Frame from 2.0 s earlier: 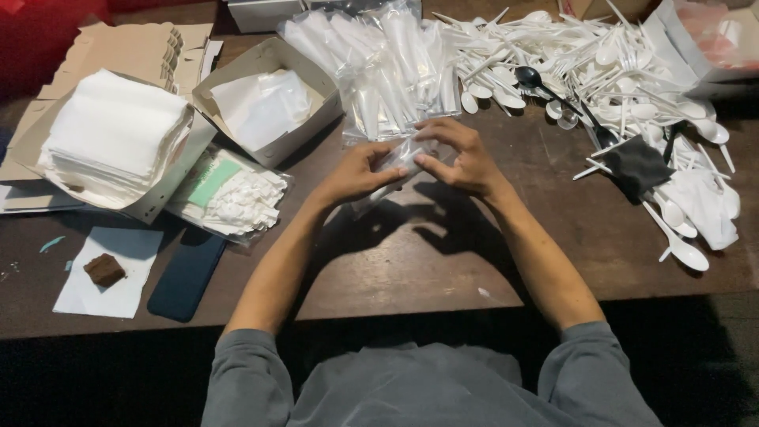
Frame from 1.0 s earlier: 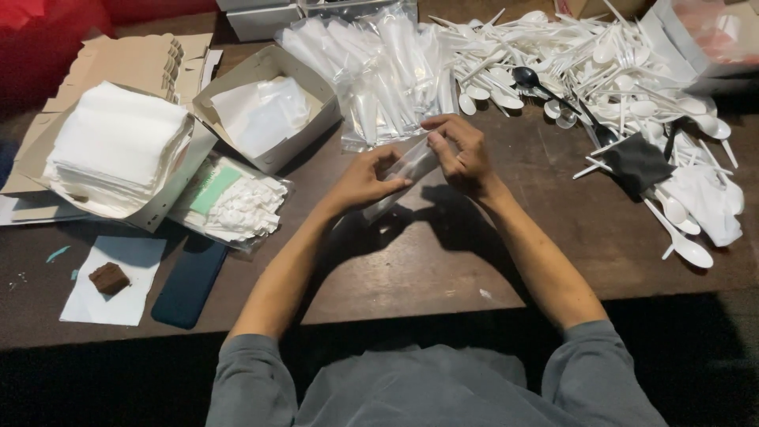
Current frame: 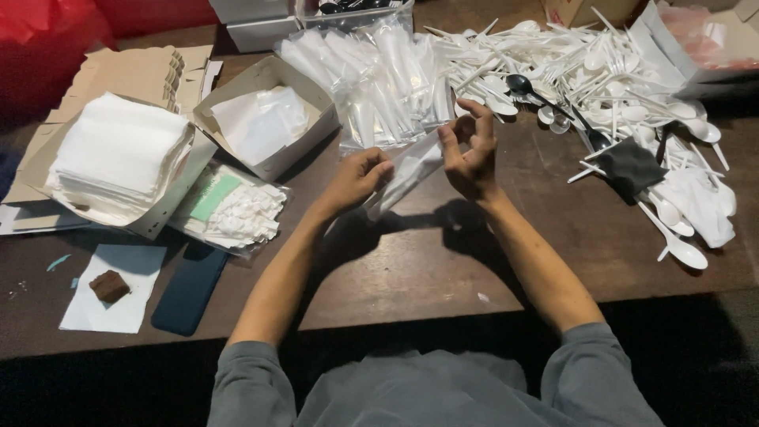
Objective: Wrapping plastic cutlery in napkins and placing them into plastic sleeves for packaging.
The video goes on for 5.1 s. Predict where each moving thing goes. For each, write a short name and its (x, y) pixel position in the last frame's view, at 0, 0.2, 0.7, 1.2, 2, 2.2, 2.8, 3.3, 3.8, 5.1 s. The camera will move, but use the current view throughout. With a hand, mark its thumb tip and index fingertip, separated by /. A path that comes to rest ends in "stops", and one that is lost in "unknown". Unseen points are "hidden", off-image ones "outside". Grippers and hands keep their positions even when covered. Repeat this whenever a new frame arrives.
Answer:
clear sleeve filled with napkin-wrapped cutlery: (406, 173) (406, 171) (383, 183) (381, 186) (385, 163) (387, 165) (381, 161) (370, 169) (371, 122) (366, 122)
left hand: (392, 162)/(391, 170) (389, 160)/(390, 167) (398, 172)/(394, 161) (395, 166)/(392, 154) (379, 142)/(353, 112) (366, 132)/(349, 110) (344, 125)/(319, 113) (337, 126)/(315, 110) (325, 106)/(316, 94) (299, 101)/(297, 93)
right hand: (443, 124)/(460, 99) (440, 130)/(448, 101) (417, 150)/(425, 131) (411, 157)/(423, 144) (396, 178)/(404, 182) (400, 177)/(408, 186) (406, 165)/(411, 173) (396, 181)/(393, 167) (396, 123)/(395, 103) (314, 66)/(316, 66)

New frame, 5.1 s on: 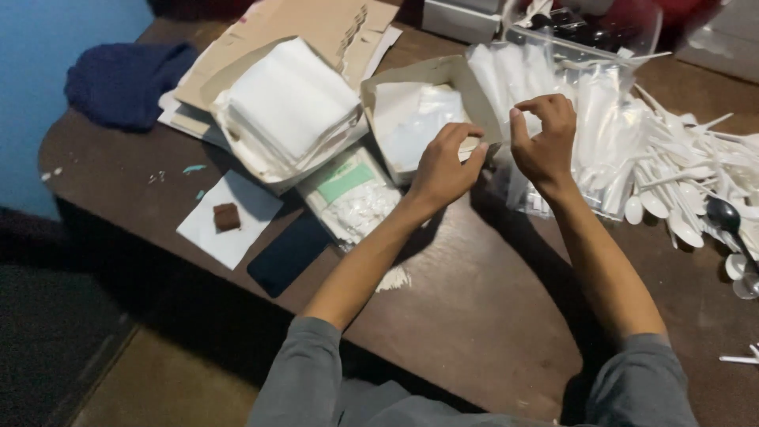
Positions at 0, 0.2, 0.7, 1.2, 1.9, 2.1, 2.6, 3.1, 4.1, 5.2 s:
white paper napkin: (292, 95) (292, 95) (292, 95) (284, 92) (284, 94) (279, 85) (486, 128) (589, 280) (593, 317) (609, 339)
left hand: (483, 145)/(483, 133) (410, 134)/(413, 129) (271, 138)/(241, 111) (267, 142)/(248, 122) (268, 139)/(255, 122) (250, 120)/(218, 103) (436, 141)/(429, 116) (562, 251)/(568, 229) (625, 292)/(626, 285) (665, 324)/(678, 296)
right hand: (517, 109)/(518, 111) (442, 129)/(446, 131) (328, 109)/(352, 88) (327, 91)/(338, 80) (311, 91)/(308, 84) (319, 77)/(315, 65) (555, 122)/(591, 94) (622, 306)/(632, 300) outside outside

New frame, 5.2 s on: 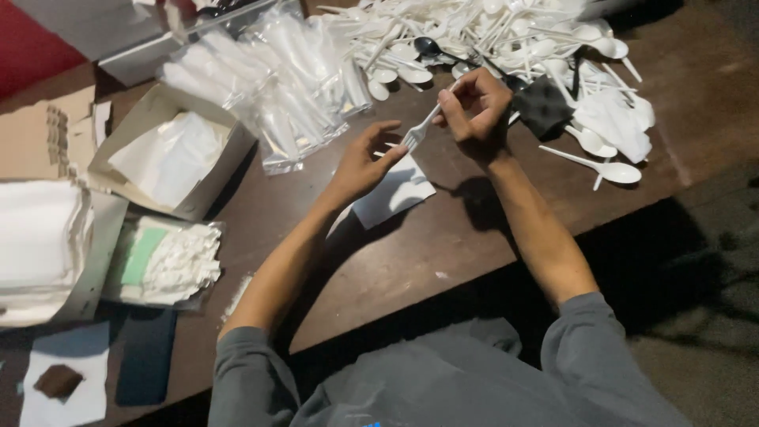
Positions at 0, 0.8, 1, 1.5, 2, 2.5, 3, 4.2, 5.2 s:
white paper napkin: (394, 190) (385, 186) (397, 188) (395, 185) (395, 185) (395, 185) (374, 189) (377, 186) (380, 186)
white plastic fork: (429, 119) (385, 187) (406, 186) (406, 186) (406, 186) (406, 186) (367, 188) (371, 186) (373, 188)
white plastic spoon: (596, 166) (596, 166) (596, 166) (606, 167) (600, 149) (408, 136) (369, 175) (373, 179) (376, 181)
left hand: (405, 149)/(401, 124) (357, 173)/(353, 168) (389, 154)/(384, 148) (567, 166)/(579, 148) (540, 177)/(552, 160) (402, 164)/(396, 149) (342, 172)/(340, 171) (350, 175)/(345, 168) (359, 176)/(348, 167)
right hand: (442, 89)/(454, 99) (405, 189)/(413, 186) (435, 171)/(438, 166) (630, 166)/(651, 162) (621, 146)/(648, 135) (405, 149)/(406, 145) (383, 181)/(384, 170) (388, 184)/(388, 183) (390, 166)/(387, 142)

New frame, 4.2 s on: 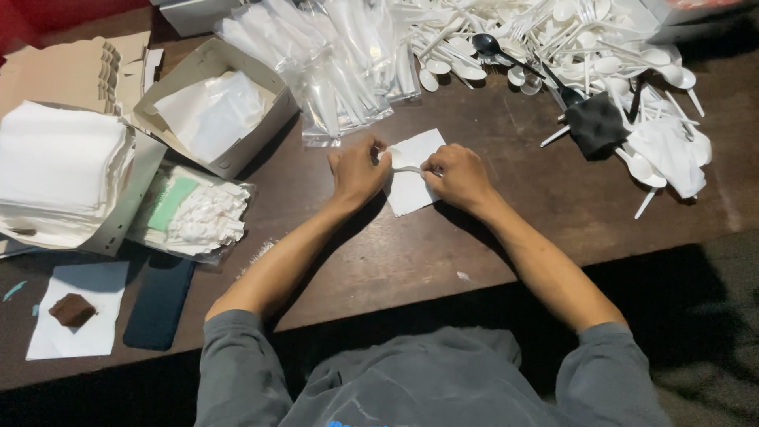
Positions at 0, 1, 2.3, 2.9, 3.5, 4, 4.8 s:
white paper napkin: (414, 172) (417, 173) (406, 186) (410, 185) (410, 184) (409, 181) (410, 175)
left hand: (390, 156)/(386, 148) (399, 159)/(389, 148) (404, 164)/(402, 159) (405, 172)/(405, 156) (403, 172)/(401, 148) (400, 174)/(399, 157) (389, 173)/(394, 152)
right hand: (426, 172)/(426, 171) (432, 154)/(433, 130) (413, 179)/(416, 180) (423, 167)/(423, 163) (419, 170)/(422, 165) (417, 174)/(418, 165) (431, 168)/(426, 155)

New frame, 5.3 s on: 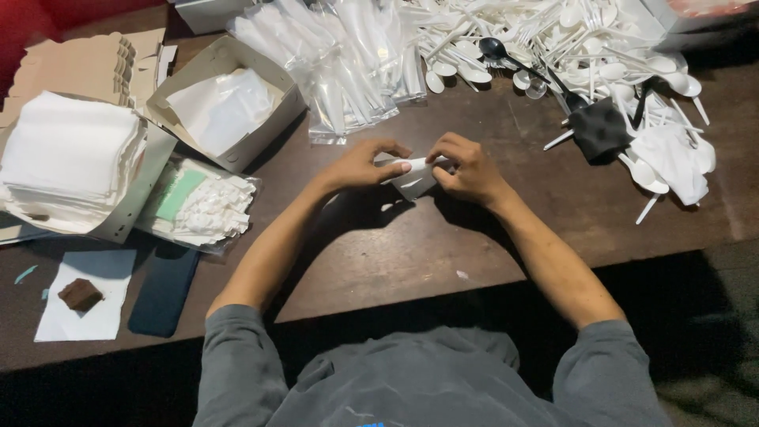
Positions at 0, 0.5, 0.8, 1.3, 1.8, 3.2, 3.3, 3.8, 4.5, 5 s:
white paper napkin: (413, 173) (414, 168) (411, 171) (409, 171) (410, 171) (372, 165) stops
empty clear plastic sleeve: hidden hidden hidden hidden hidden hidden hidden (219, 88) (214, 86) (201, 80)
left hand: (409, 169)/(409, 156) (408, 174)/(411, 157) (408, 182)/(409, 164) (410, 173)/(413, 166) (413, 179)/(414, 159) (312, 119)/(315, 113) (271, 114)/(273, 108) (215, 120)/(213, 110) (206, 117)/(204, 114) (192, 89)/(192, 82)
right hand: (435, 167)/(429, 163) (423, 160)/(424, 152) (424, 163)/(427, 157) (422, 172)/(423, 161) (424, 170)/(425, 161) (372, 139)/(374, 133) (332, 130)/(335, 125) (234, 118)/(244, 108) (231, 111)/(228, 107) (206, 90)/(206, 90)

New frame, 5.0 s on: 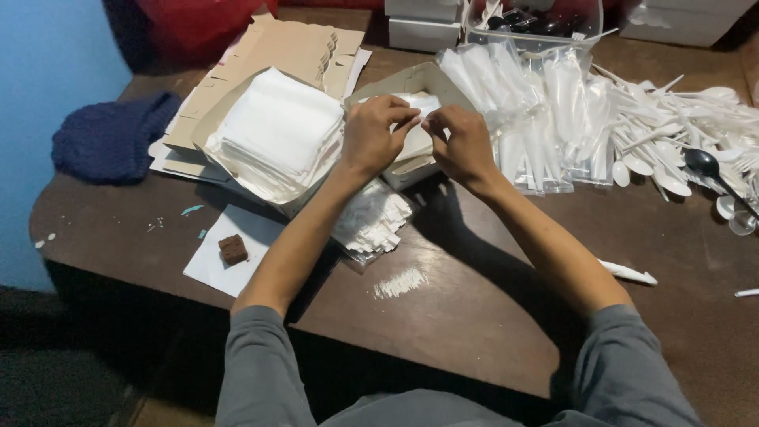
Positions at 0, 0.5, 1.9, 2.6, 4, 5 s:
empty clear plastic sleeve: (423, 113) (453, 92) (601, 227) (595, 227) (648, 220) (671, 213)
left hand: (417, 120)/(419, 114) (452, 136)/(449, 105) (547, 213)/(551, 189) (555, 219)/(561, 195) (666, 205)/(666, 202) (640, 230)/(638, 206)
right hand: (426, 124)/(426, 124) (477, 94)/(478, 95) (657, 248)/(677, 225) (637, 245)/(643, 233) (724, 209)/(748, 193) (742, 211)/outside

